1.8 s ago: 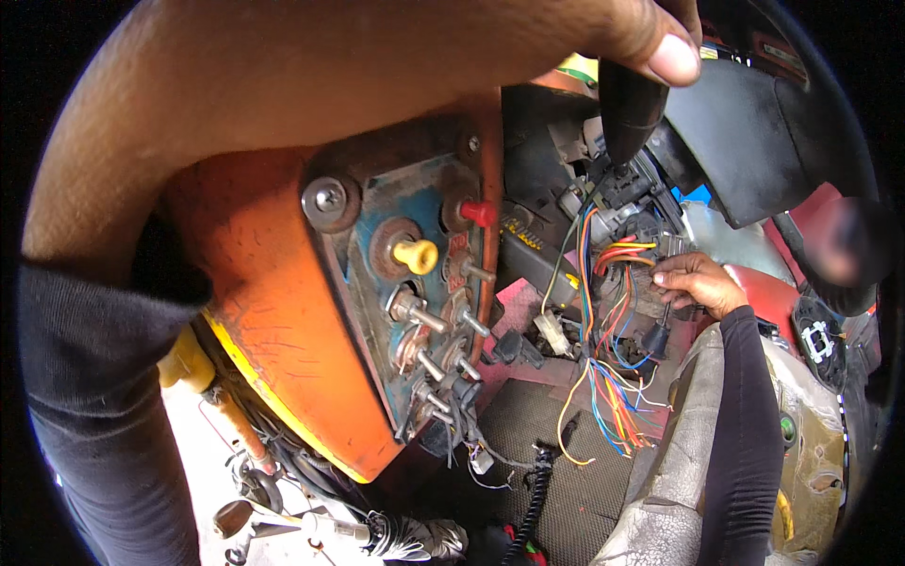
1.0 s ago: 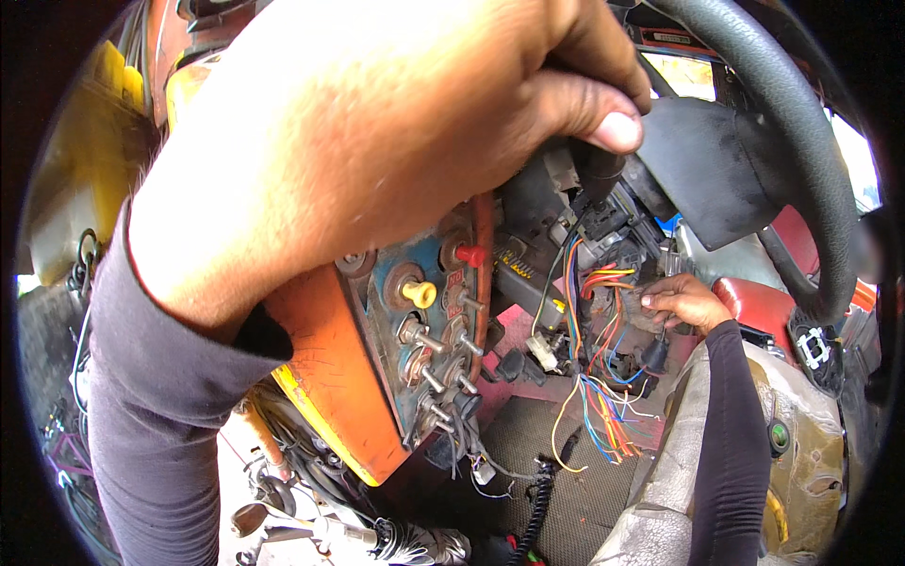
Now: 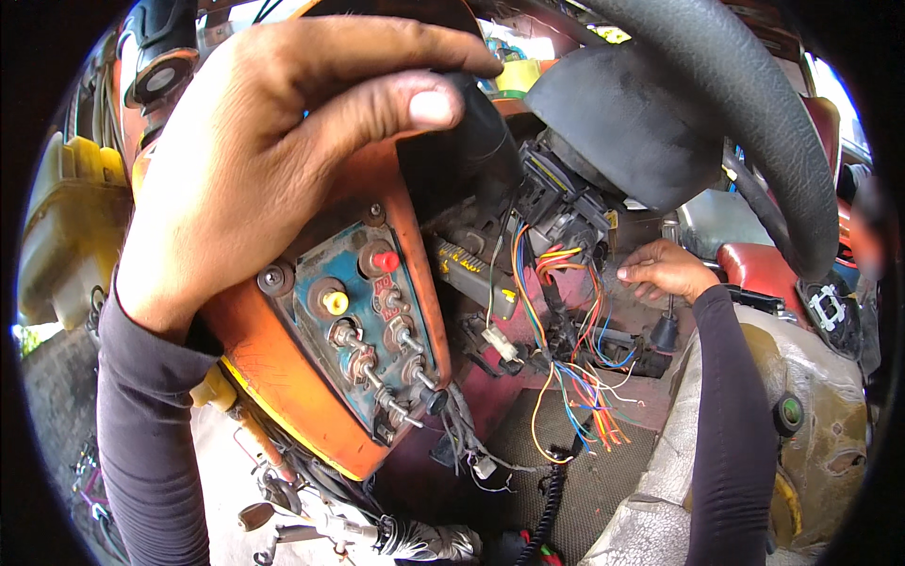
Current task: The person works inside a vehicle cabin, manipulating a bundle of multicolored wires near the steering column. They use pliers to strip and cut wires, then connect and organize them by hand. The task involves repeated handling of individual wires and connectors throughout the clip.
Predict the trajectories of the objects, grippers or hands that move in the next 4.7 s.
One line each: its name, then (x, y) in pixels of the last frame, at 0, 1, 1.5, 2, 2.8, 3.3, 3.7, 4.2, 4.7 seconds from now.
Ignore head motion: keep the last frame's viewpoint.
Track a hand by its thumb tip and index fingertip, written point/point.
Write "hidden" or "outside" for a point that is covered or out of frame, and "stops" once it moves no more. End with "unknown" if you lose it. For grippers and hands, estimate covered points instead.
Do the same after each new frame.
black control stalk lever: (474, 130) (481, 153) (483, 155) hidden hidden (482, 116) (436, 147) (449, 137) (468, 140)
left hand: (450, 108)/(466, 68) (507, 105)/(478, 88) (501, 88)/(479, 67) (518, 77)/(499, 51) (469, 117)/(460, 71) (463, 149)/(464, 103) (419, 163)/(433, 131) (440, 148)/(440, 112) (443, 137)/(441, 96)
right hand: (620, 275)/(623, 275) (630, 276)/(634, 277) (634, 281)/(639, 282) (633, 284)/(638, 284) (632, 289)/(634, 287) (628, 291)/(632, 293) (625, 282)/(627, 286) (620, 277)/(622, 280) (620, 273)/(623, 276)

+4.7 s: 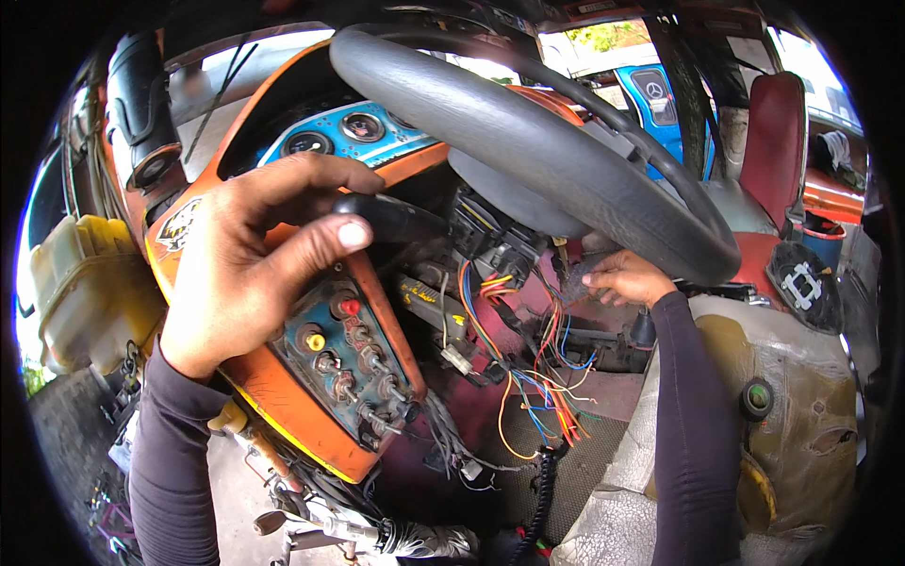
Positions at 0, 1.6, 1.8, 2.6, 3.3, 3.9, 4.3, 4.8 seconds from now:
right hand: (583, 279)/(590, 280) (629, 349)/(639, 332) (601, 422)/(611, 406) (576, 516)/(588, 501) stops

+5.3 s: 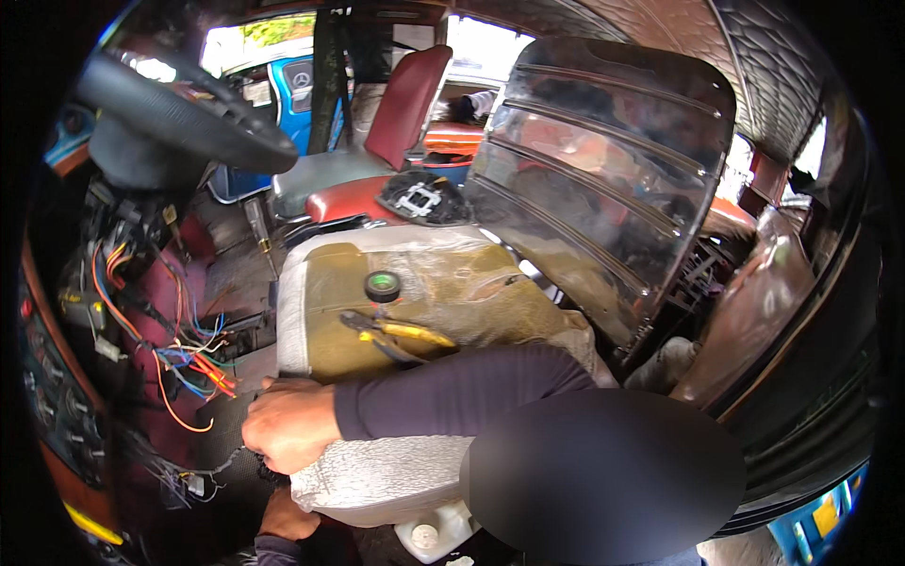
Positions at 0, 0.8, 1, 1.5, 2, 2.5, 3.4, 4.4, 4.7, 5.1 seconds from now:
left hand: (322, 505)/(322, 491) (340, 497)/(325, 489) (330, 499)/(317, 493) (333, 498)/(318, 493) (331, 494)/(318, 489) (331, 495)/(318, 491) (328, 498)/(316, 493) (329, 497)/(314, 492) (330, 497)/(316, 491) (327, 508)/(312, 499)
right hand: (283, 459)/(283, 446) (300, 455)/(302, 440) (295, 457)/(300, 444) (295, 459)/(301, 443) (296, 458)/(298, 443) (291, 455)/(301, 441) (290, 459)/(300, 445) (291, 458)/(302, 443) (294, 457)/(299, 445) (287, 464)/(301, 451)

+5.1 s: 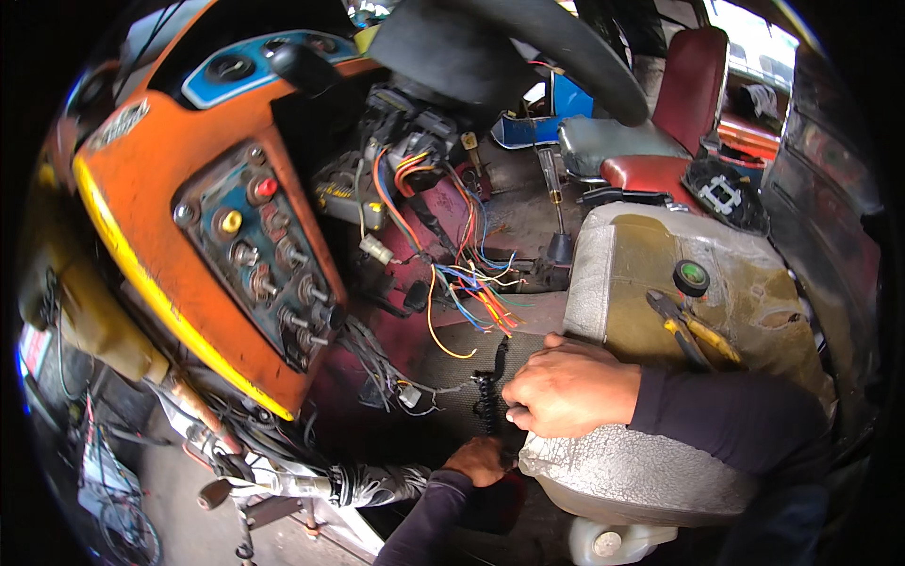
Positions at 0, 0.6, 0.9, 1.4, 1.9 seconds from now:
left hand: (514, 467)/(504, 452) (519, 479)/(520, 468) (532, 486)/(535, 477) (528, 483)/(529, 472) (528, 481)/(535, 467)

